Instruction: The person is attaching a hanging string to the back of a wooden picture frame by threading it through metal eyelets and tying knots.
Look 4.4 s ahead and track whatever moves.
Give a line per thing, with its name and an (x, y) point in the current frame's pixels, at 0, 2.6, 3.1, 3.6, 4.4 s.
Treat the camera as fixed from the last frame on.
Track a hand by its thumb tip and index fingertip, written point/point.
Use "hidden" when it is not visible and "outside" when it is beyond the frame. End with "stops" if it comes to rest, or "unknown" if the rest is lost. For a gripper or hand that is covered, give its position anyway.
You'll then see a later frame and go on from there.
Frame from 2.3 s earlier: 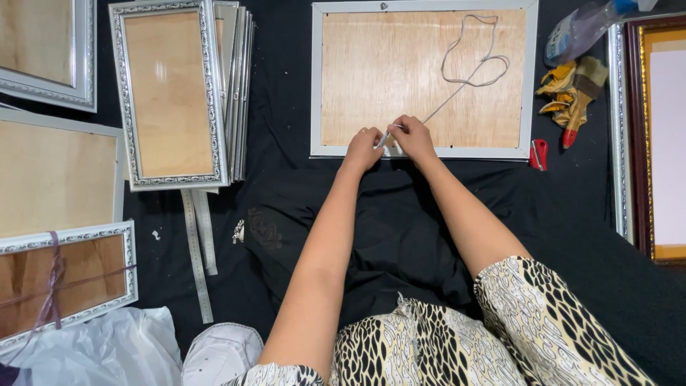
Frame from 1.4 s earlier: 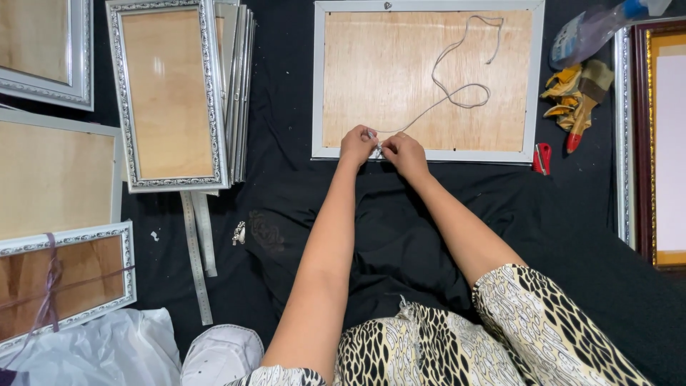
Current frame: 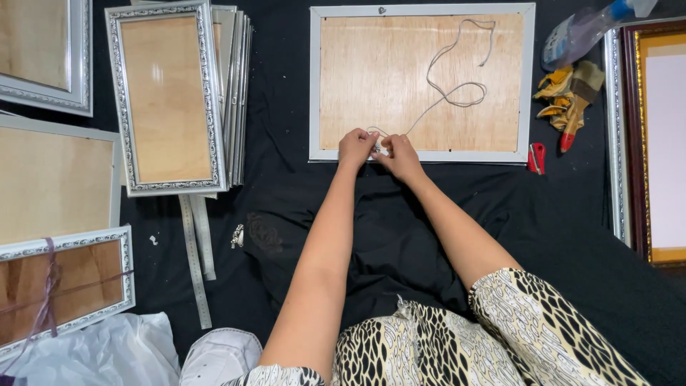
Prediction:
right hand: (375, 155)/(383, 144) (454, 381)/(454, 383) (420, 240)/(417, 236) (380, 147)/(379, 141) (374, 153)/(379, 150)

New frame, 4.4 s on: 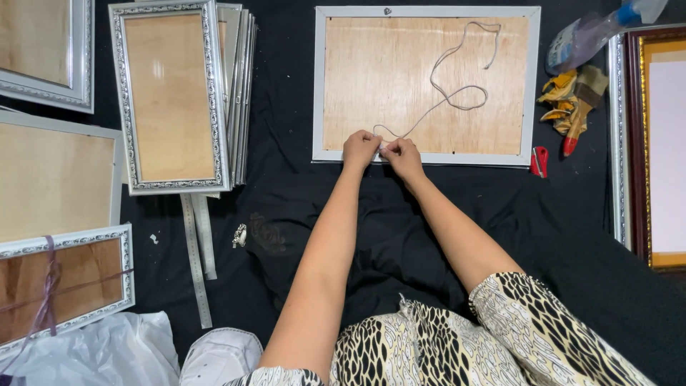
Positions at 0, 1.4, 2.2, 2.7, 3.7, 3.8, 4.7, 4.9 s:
right hand: (380, 152)/(385, 149) (387, 144)/(390, 148) (377, 148)/(382, 145) (395, 131)/(391, 143) (385, 144)/(386, 144) (386, 143)/(386, 143) (376, 146)/(381, 141) (382, 142)/(384, 143)

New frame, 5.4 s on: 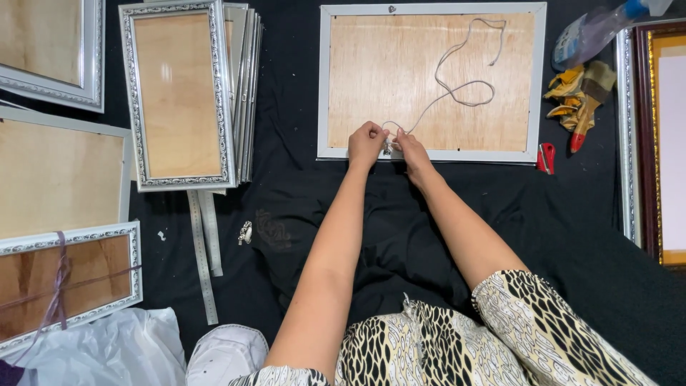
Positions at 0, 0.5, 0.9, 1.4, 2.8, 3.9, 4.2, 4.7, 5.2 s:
right hand: (398, 127)/(393, 140) (380, 142)/(382, 132) (387, 140)/(388, 141) (389, 145)/(391, 139) (400, 147)/(398, 139) (388, 145)/(386, 134) (388, 143)/(388, 131) (392, 147)/(388, 129) (382, 149)/(385, 133)

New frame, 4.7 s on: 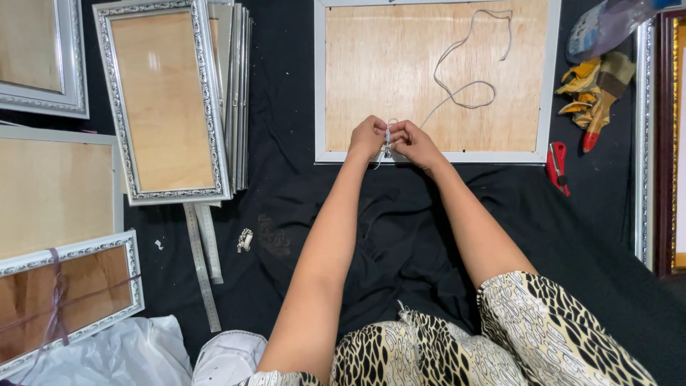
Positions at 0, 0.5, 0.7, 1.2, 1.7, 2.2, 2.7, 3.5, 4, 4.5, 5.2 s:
left hand: (382, 136)/(385, 129) (381, 142)/(381, 134) (382, 142)/(381, 136) (380, 143)/(381, 140) (386, 144)/(388, 141) (390, 141)/(392, 139) (389, 137)/(391, 136) (395, 131)/(390, 135) stops
right hand: (392, 148)/(388, 130) (382, 150)/(385, 133) (381, 151)/(385, 133) (383, 150)/(389, 136) (388, 151)/(391, 143) (397, 145)/(395, 144) (392, 148)/(394, 140) (392, 146)/(396, 143) (414, 123)/(407, 127) (408, 136)/(407, 138) (408, 137)/(400, 133)

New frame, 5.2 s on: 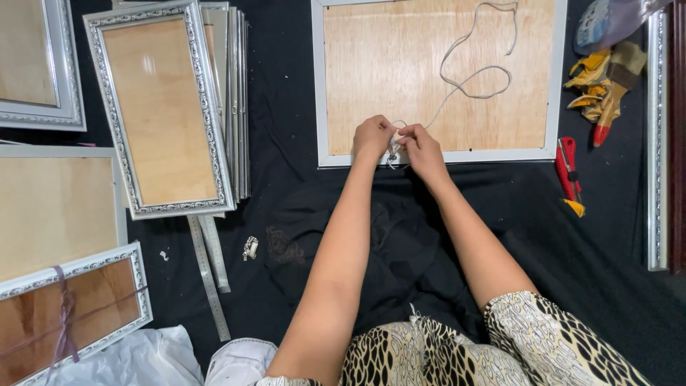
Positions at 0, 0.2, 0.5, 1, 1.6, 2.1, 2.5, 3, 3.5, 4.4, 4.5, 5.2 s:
right hand: (408, 139)/(400, 135) (392, 148)/(389, 144) (399, 143)/(396, 139) (395, 145)/(397, 143) (393, 134)/(396, 148) (404, 135)/(407, 138) (402, 141)/(401, 135) (387, 149)/(388, 148) (388, 147)/(393, 138) (415, 121)/(411, 125) (416, 122)/(411, 128) (390, 147)/(395, 138)

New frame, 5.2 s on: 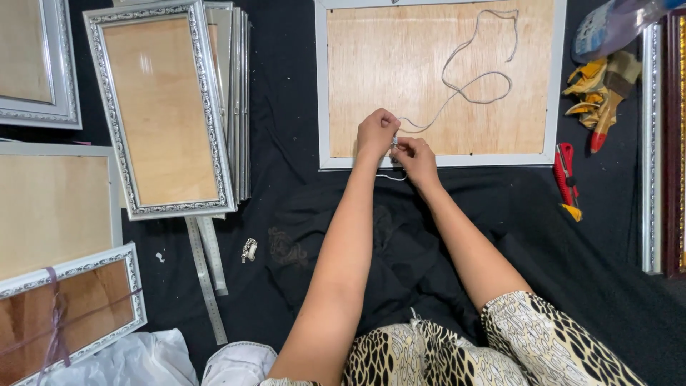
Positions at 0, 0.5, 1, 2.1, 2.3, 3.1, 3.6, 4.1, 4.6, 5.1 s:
right hand: (391, 151)/(395, 142) (405, 141)/(406, 140) (415, 135)/(414, 138) (400, 146)/(404, 146) (401, 144)/(402, 147) (429, 115)/(419, 131) (394, 148)/(402, 153) (403, 140)/(402, 137) (390, 148)/(395, 142) (401, 143)/(400, 143)

